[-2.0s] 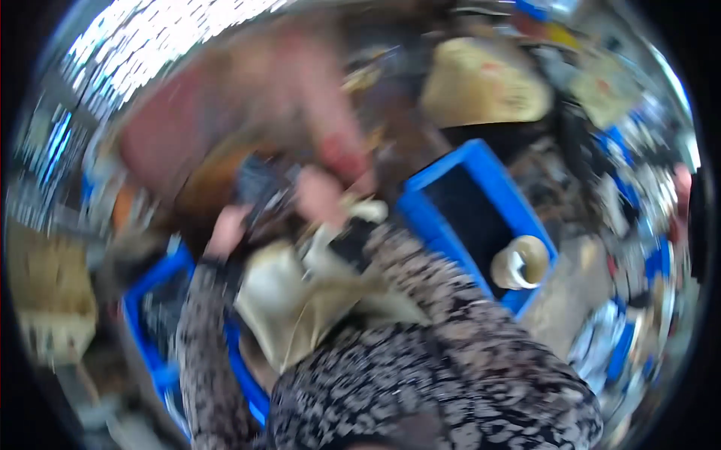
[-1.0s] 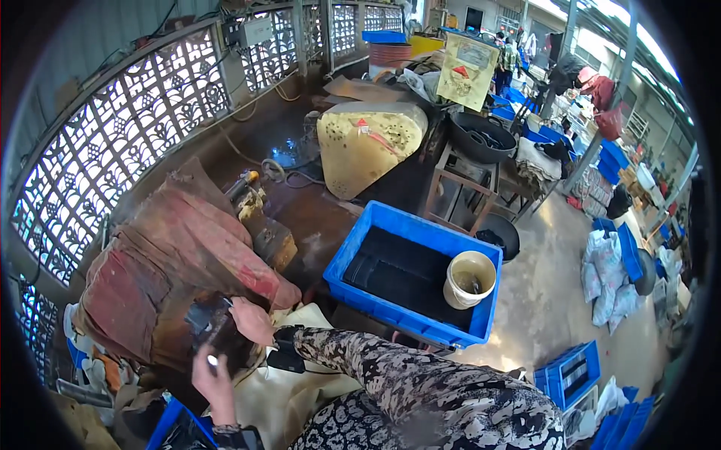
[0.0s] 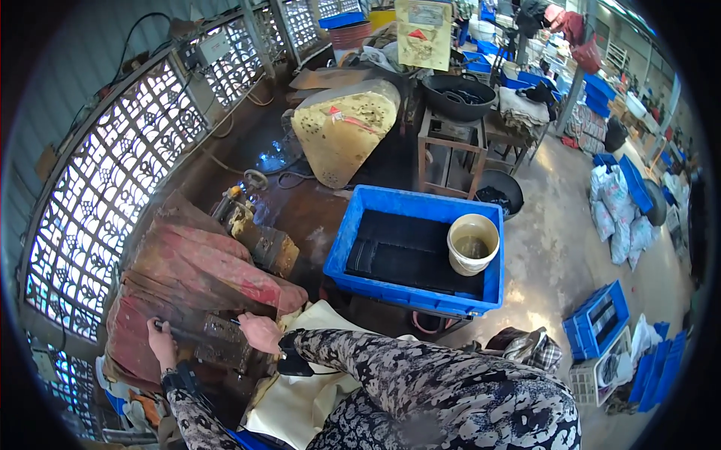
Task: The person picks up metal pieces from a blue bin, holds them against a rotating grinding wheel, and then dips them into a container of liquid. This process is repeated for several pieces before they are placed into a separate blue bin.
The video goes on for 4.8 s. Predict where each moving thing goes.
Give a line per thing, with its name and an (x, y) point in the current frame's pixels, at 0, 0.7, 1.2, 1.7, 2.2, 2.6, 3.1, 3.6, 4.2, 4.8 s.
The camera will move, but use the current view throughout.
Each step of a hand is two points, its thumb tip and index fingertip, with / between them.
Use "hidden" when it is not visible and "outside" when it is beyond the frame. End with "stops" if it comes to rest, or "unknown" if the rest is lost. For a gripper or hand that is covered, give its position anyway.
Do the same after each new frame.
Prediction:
bundle of dark metal strips: (237, 322) (232, 324) (280, 311) (291, 312) (325, 286) (442, 258) (450, 281) (438, 267) (421, 259) (470, 241)
left hand: (167, 324)/(160, 318) (235, 327)/(248, 326) (263, 310)/(271, 309) (286, 309)/(272, 302) (286, 309)/(268, 297) (237, 343)/(222, 336) (239, 349)/(227, 345) stops
right hand: (243, 328)/(245, 323) (239, 329)/(240, 326) (287, 318)/(278, 304) (310, 319)/(299, 305) (345, 294)/(339, 284) (446, 258)/(449, 260) (453, 276)/(454, 277) (438, 264)/(437, 270) (424, 256)/(422, 259) (475, 239)/(475, 239)

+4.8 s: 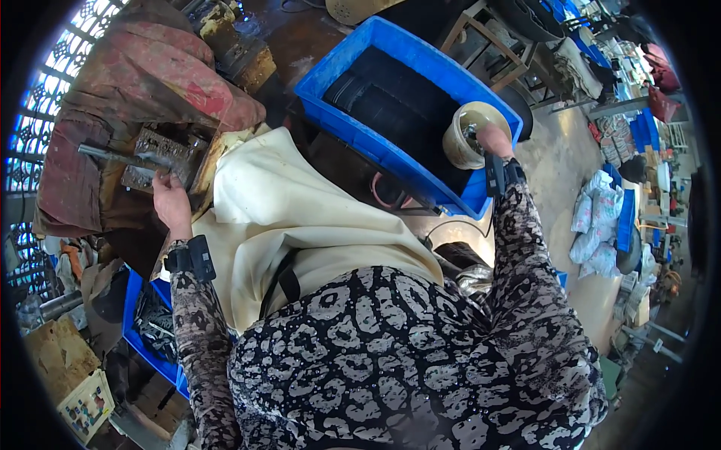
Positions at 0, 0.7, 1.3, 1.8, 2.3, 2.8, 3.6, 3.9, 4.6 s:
bundle of dark metal strips: (474, 136) (476, 140) (436, 87) (288, 124) (288, 122) (271, 127) (179, 195) stops
left hand: (172, 176)/(158, 171) (183, 178)/(167, 171) (188, 152)/(182, 142) (278, 117)/(283, 118) (277, 122)/(281, 123) (264, 118)/(268, 116) (163, 181)/(170, 175) stops
right hand: (480, 136)/(480, 137) (477, 147)/(482, 155) (444, 103)/(439, 104) (307, 141)/(308, 127) (307, 142)/(306, 153) (298, 138)/(299, 140) (353, 89)/(355, 81) (338, 107)/(341, 96) (334, 108)/(346, 94)

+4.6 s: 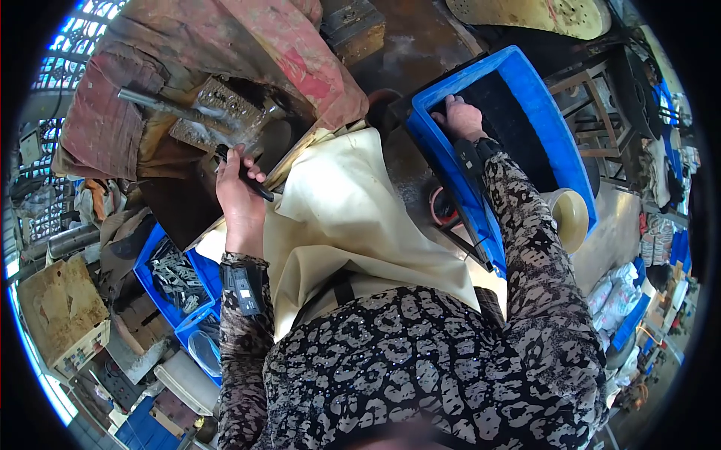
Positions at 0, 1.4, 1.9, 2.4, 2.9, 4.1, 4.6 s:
bundle of dark metal strips: (246, 174) (242, 173) (316, 148) (335, 153) (323, 150) (428, 125) (481, 128)
single dark metal strip: hidden (485, 84) (392, 94) (338, 132) (343, 126) hidden hidden
left hand: (230, 152)/(243, 146) (228, 150)/(236, 146) (302, 115)/(312, 112) (296, 120)/(325, 113) (278, 118)/(323, 112) (375, 134)/(378, 113) (248, 135)/(244, 122)
right hand: (433, 116)/(450, 105) (470, 86)/(467, 97) (428, 135)/(418, 137) (378, 173)/(378, 168) (385, 165)/(383, 161) (428, 157)/(424, 166) (481, 129)/(473, 133)

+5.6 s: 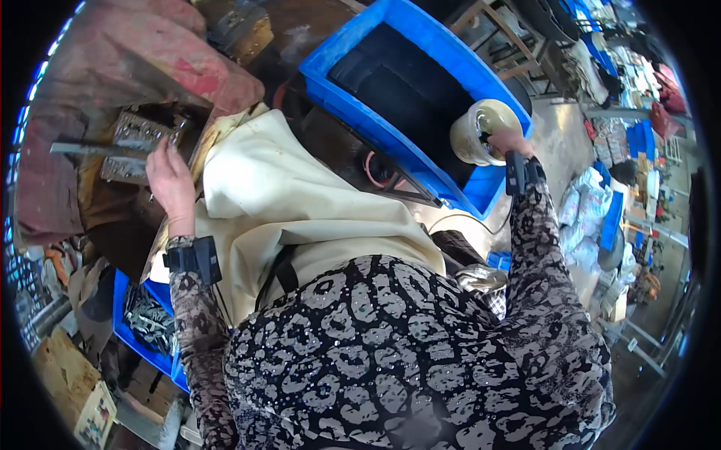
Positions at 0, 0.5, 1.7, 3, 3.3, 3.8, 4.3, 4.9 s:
bundle of dark metal strips: (487, 139) (431, 77) (373, 83) hidden hidden hidden hidden hidden
left hand: (173, 149)/(167, 137) (172, 152)/(168, 140) (174, 156)/(176, 146) stops
right hand: (489, 139)/(499, 143) (428, 78)/(428, 91) (362, 85)/(379, 85) (359, 91)/(376, 63) (358, 94)/(373, 64) (356, 99)/(372, 67) (342, 93)/(342, 66) (345, 87)/(347, 72)

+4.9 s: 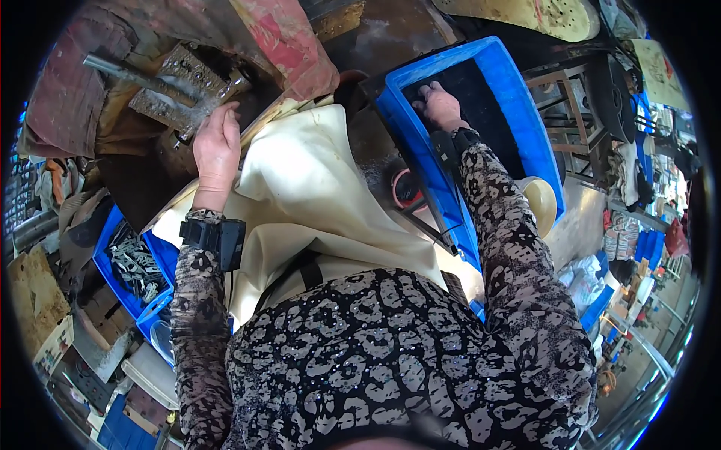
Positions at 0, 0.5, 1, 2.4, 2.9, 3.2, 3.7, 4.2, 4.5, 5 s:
right hand: (416, 107)/(423, 93) (412, 103)/(421, 89) (413, 103)/(427, 92) (415, 110)/(426, 97) (415, 108)/(426, 96) (416, 109)/(427, 97) (439, 125)/(451, 119) (418, 113)/(429, 101) (419, 111)/(429, 100) (457, 102)/(460, 89)

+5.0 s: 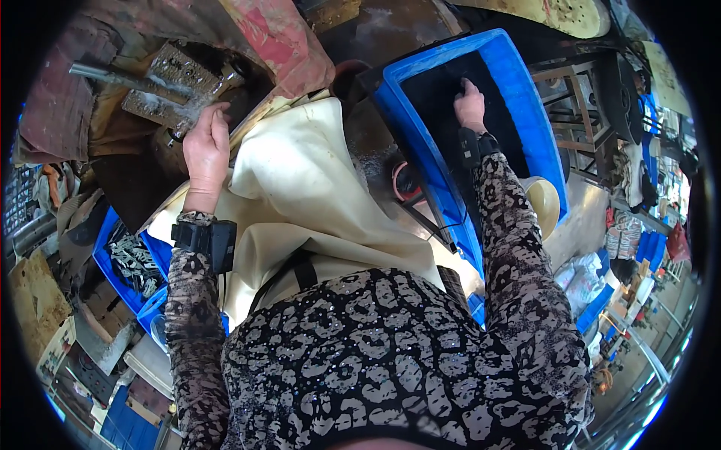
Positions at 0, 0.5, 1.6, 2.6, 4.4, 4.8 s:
right hand: (458, 92)/(461, 79) (455, 89)/(457, 76) (418, 108)/(427, 93) (437, 115)/(439, 95) (442, 118)/(439, 100) (440, 105)/(445, 103)

